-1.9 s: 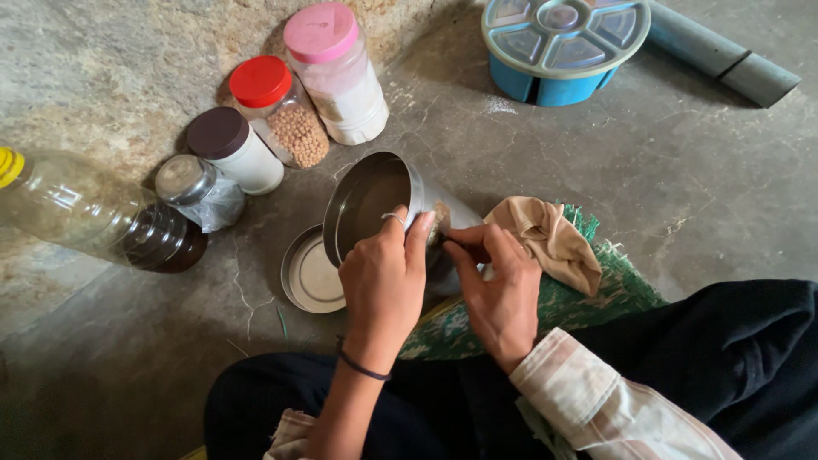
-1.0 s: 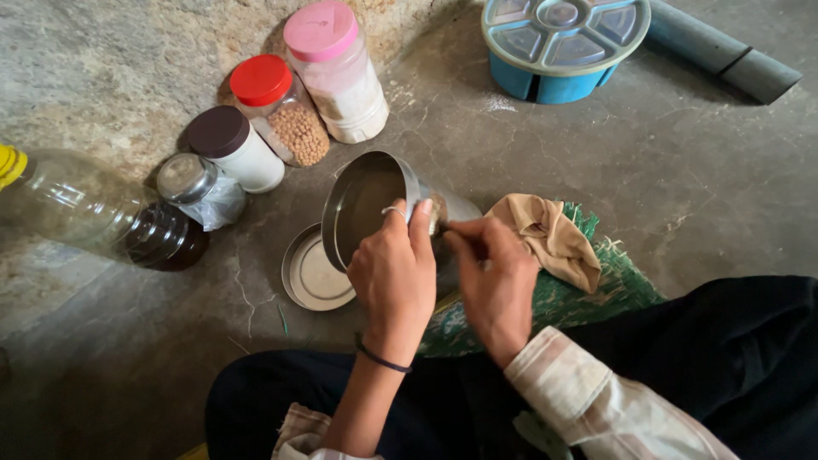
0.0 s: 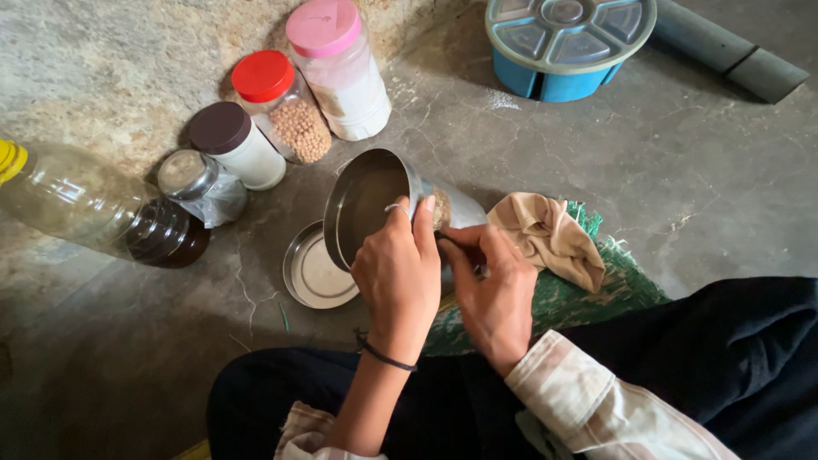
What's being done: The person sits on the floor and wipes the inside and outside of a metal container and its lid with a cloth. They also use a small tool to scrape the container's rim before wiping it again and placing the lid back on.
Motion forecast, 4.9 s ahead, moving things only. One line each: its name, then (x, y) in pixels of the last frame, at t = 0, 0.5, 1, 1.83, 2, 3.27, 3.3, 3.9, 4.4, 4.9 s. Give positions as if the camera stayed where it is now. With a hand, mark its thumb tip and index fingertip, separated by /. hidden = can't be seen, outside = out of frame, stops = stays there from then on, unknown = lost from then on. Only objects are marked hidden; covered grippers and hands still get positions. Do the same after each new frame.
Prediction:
small dark scraping tool: (441, 235) (459, 222) (447, 229) (447, 227) (462, 218) (442, 231) (442, 231) (443, 229) (448, 230) (451, 231)
left hand: (427, 201)/(411, 207) (438, 205)/(421, 209) (430, 202)/(416, 211) (434, 199)/(419, 207) (446, 208)/(430, 214) (427, 198)/(411, 206) stops
right hand: (448, 245)/(456, 232) (460, 228)/(469, 219) (454, 238)/(463, 230) (456, 234)/(464, 223) (464, 224)/(472, 216) (445, 242)/(455, 228) (444, 242)/(454, 227) (446, 240)/(456, 225) (451, 241)/(459, 225) (455, 243)/(461, 233)

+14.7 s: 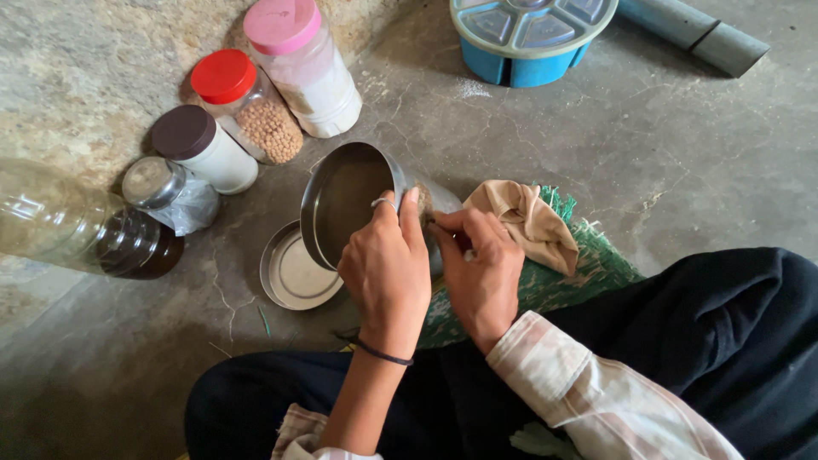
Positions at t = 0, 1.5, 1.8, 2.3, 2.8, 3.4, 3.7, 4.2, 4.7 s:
small dark scraping tool: (431, 218) (427, 221) (423, 233) (427, 217) (436, 205) (431, 216) (435, 214) (433, 208) (427, 225)

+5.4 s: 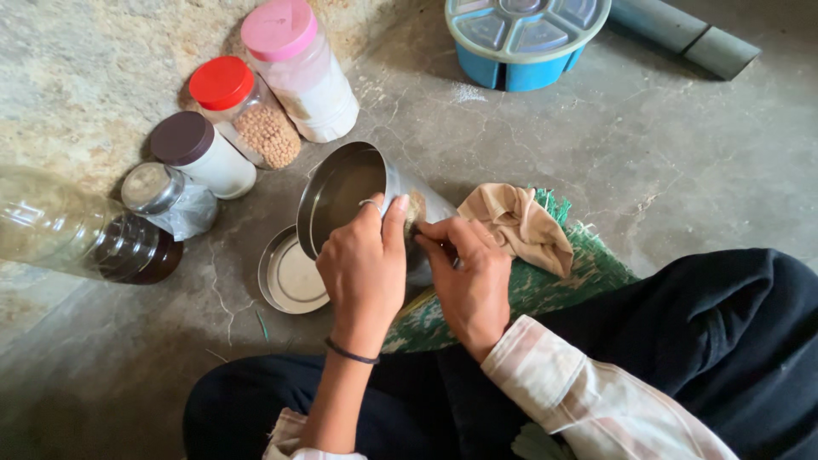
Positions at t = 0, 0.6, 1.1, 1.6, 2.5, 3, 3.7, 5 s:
steel container: (371, 204) (370, 204) (370, 215) (362, 222) (336, 227) (348, 232) (344, 234) (352, 252)
beige cloth: (519, 225) (519, 225) (519, 225) (519, 225) (371, 223) (422, 200) (459, 217) (446, 273)
small dark scraping tool: (418, 231) (412, 228) (436, 213) (566, 138) (600, 208) stops
left hand: (401, 198)/(390, 203) (390, 198)/(376, 202) (362, 200)/(349, 202) (346, 204)/(334, 206) (359, 219)/(359, 220) (329, 213)/(346, 225) (311, 217)/(325, 222) (356, 241)/(360, 246)
right hand: (424, 233)/(432, 225) (417, 240)/(425, 229) (454, 217)/(438, 217) (570, 138)/(572, 131) (411, 237)/(398, 192) (428, 218)/(429, 180) (474, 222)/(484, 183) (439, 217)/(428, 205)

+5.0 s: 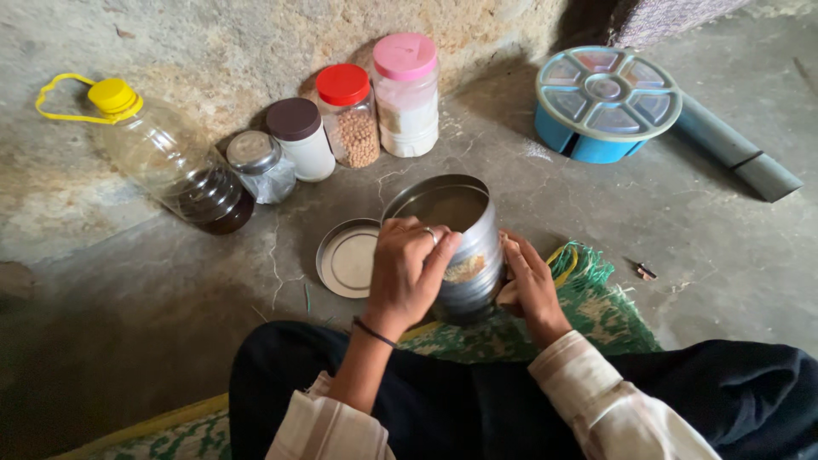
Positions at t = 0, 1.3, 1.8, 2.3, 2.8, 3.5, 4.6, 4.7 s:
steel container: (447, 245) (434, 251) (449, 254) (480, 238) (482, 251) (500, 239) (488, 248) (490, 242)
beige cloth: (509, 289) (481, 199) (491, 297) (486, 292) (482, 288) (495, 299) (589, 205) (551, 233)
left hand: (458, 236)/(452, 242) (400, 208)/(383, 183) (417, 231)/(434, 170) (487, 232)/(464, 188) (468, 222)/(471, 189) (469, 226)/(460, 179) (458, 226)/(476, 187) (457, 216)/(469, 185)
right hand: (512, 239)/(499, 227) (470, 264)/(490, 210) (476, 274)/(481, 281) (486, 273)/(488, 275) (492, 311)/(475, 288) (500, 303)/(487, 284) (552, 253)/(515, 229) (557, 296)/(528, 291)

